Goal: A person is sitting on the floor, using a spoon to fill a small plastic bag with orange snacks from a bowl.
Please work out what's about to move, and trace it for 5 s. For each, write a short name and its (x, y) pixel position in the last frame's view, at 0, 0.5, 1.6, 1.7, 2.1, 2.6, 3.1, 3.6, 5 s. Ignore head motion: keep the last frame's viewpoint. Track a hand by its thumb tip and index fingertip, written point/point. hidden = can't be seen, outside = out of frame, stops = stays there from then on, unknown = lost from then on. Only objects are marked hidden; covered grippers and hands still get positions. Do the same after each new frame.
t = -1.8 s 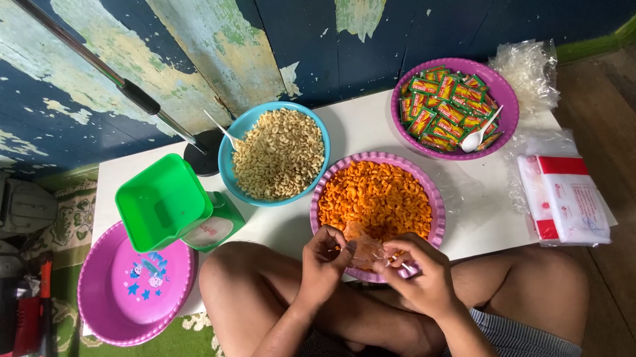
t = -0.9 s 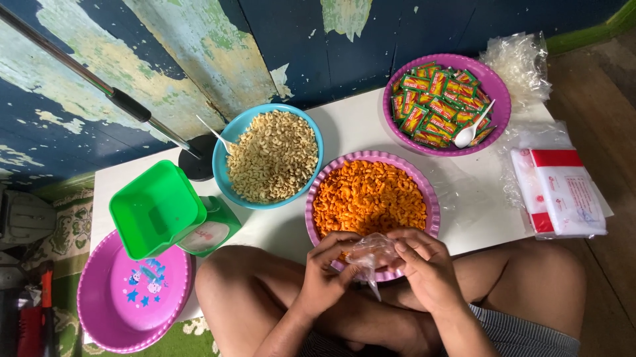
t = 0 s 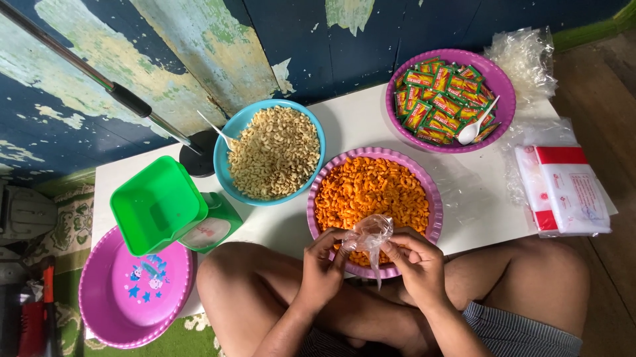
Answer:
small clear plastic bag: (371, 239) (374, 237) (368, 221) (369, 213) (374, 232) (377, 253) (377, 253) (382, 243) (380, 243)
left hand: (354, 243)/(357, 238) (355, 240)/(354, 228) (356, 231)/(351, 220) (356, 224)/(350, 211) (363, 242)/(358, 233) (361, 258)/(359, 255) (360, 253)/(360, 248) (371, 256)/(362, 241) (371, 257)/(369, 251)
right hand: (383, 248)/(382, 242) (397, 243)/(394, 239) (395, 232)/(393, 225) (394, 227)/(394, 218) (391, 242)/(389, 234) (393, 264)/(390, 252) (387, 257)/(390, 234) (393, 249)/(395, 241) (390, 255)/(387, 248)

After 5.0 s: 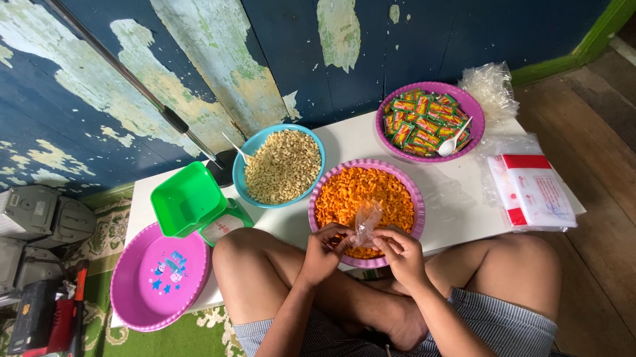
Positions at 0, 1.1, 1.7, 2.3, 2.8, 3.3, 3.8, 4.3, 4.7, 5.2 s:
small clear plastic bag: (365, 226) (360, 224) (361, 231) (364, 236) (362, 239) (360, 243) (361, 238) (360, 227) (363, 233) (364, 238)
left hand: (356, 235)/(355, 231) (347, 229)/(348, 228) (346, 230)/(347, 227) (357, 238)/(358, 234) (359, 243)/(363, 237) (359, 248)/(362, 241) (362, 240)/(360, 238) (350, 231)/(348, 229) (356, 237)/(356, 235) (356, 236)/(357, 234)
right hand: (375, 238)/(372, 233) (375, 240)/(373, 234) (362, 250)/(368, 237) (368, 245)/(369, 240) (365, 248)/(365, 248) (363, 248)/(360, 250) (370, 244)/(369, 249) (375, 238)/(376, 233) (373, 242)/(376, 226) (379, 238)/(379, 229)

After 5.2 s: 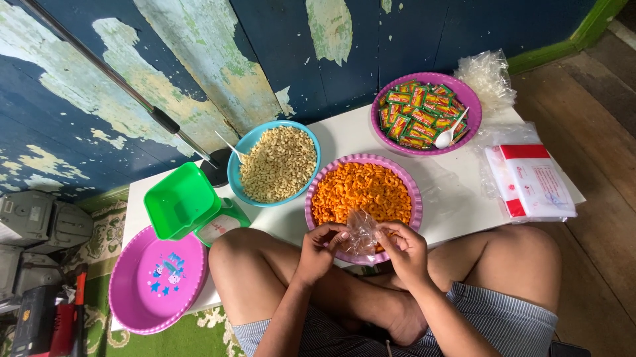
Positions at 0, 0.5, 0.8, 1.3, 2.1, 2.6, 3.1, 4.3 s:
small clear plastic bag: (361, 234) (359, 234) (356, 227) (347, 223) (322, 216) (320, 217) (320, 216) (324, 222)
white plastic spoon: (384, 246) (384, 246) hidden hidden (379, 232) (376, 230) (381, 228) (387, 224)
left hand: (352, 232)/(353, 230) (345, 228)/(346, 225) (361, 251)/(343, 215) (355, 241)/(339, 213) (340, 223)/(323, 204) (340, 222)/(323, 205) (341, 223)/(319, 204) (346, 228)/(328, 214)
right hand: (376, 233)/(375, 225) (386, 229)/(384, 225) (380, 232)/(380, 228) (377, 235)/(374, 224) (382, 235)/(381, 230) (379, 229)/(375, 225) (390, 226)/(385, 220) (413, 213)/(407, 209)

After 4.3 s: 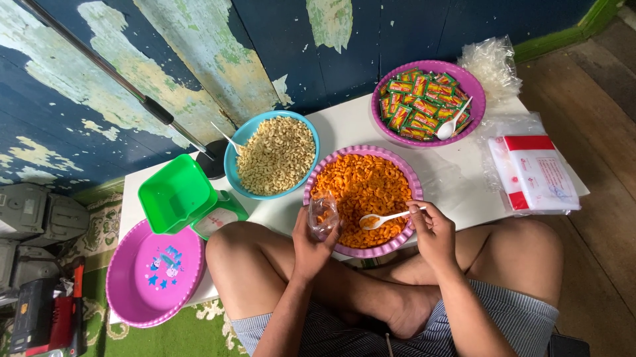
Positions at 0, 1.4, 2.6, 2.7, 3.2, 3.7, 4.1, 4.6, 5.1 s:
small clear plastic bag: (323, 216) (330, 216) (343, 221) (343, 221) (344, 218) (341, 217) (337, 214) stops
white plastic spoon: (388, 217) (394, 209) (372, 211) (370, 212) (361, 212) (359, 214) (404, 202) (402, 205) (398, 205)
left hand: (345, 222)/(327, 208) (347, 226)/(330, 205) (354, 232)/(338, 211) (354, 232)/(339, 212) (353, 232)/(339, 211) (354, 229)/(337, 205) (351, 224)/(335, 214) (352, 222)/(333, 219) (354, 224)/(331, 223)
right hand: (414, 206)/(408, 202) (429, 205)/(423, 197) (398, 220)/(388, 211) (394, 220)/(384, 211) (390, 227)/(378, 220) (389, 232)/(375, 226) (440, 212)/(431, 206) (421, 205)/(417, 205) (419, 203)/(412, 201)

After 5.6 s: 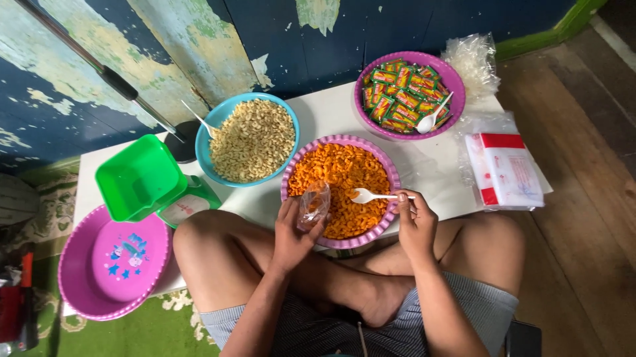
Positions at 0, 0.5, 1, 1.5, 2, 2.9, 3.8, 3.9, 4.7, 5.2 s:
small clear plastic bag: (313, 206) (314, 207) (316, 207) (316, 208) (321, 208) stops
white plastic spoon: (379, 196) (380, 197) (379, 197) (379, 196) (379, 193) (366, 202) (359, 205) (356, 205) (352, 207) (393, 194)
left hand: (332, 217)/(311, 213) (330, 218)/(312, 202) (331, 219)/(313, 210) (331, 220)/(312, 211) (333, 221)/(317, 208) (334, 223)/(319, 208) (334, 224)/(321, 201) stops
right hand: (404, 195)/(396, 193) (406, 194)/(399, 192) (404, 195)/(398, 193) (408, 194)/(400, 193) (412, 193)/(405, 191) (398, 202)/(392, 198) (383, 214)/(373, 211) (379, 219)/(370, 214) (379, 222)/(369, 216) (423, 197)/(414, 194)

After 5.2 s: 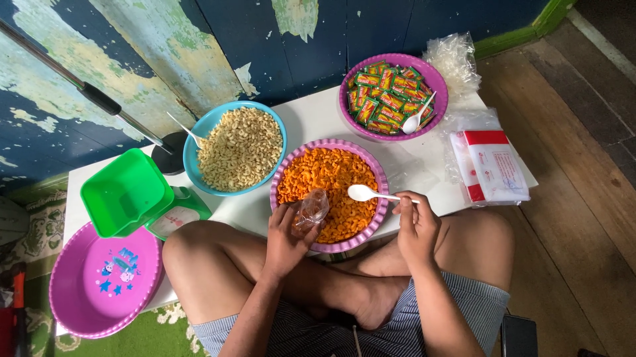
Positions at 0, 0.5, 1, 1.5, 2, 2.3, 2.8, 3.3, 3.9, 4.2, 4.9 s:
white plastic spoon: (378, 195) (380, 196) (389, 193) (388, 193) (388, 192) (387, 191) (381, 191) (371, 196) (354, 207) (348, 209) (339, 216)
right hand: (407, 197)/(399, 195) (390, 196)/(389, 193) (404, 189)/(398, 189) (400, 189)/(397, 188) (404, 187)/(400, 185) (402, 188)/(398, 186) (400, 189)/(397, 186) (390, 198)/(386, 192) (371, 215)/(367, 209) (364, 219)/(357, 213) (359, 223)/(353, 217)

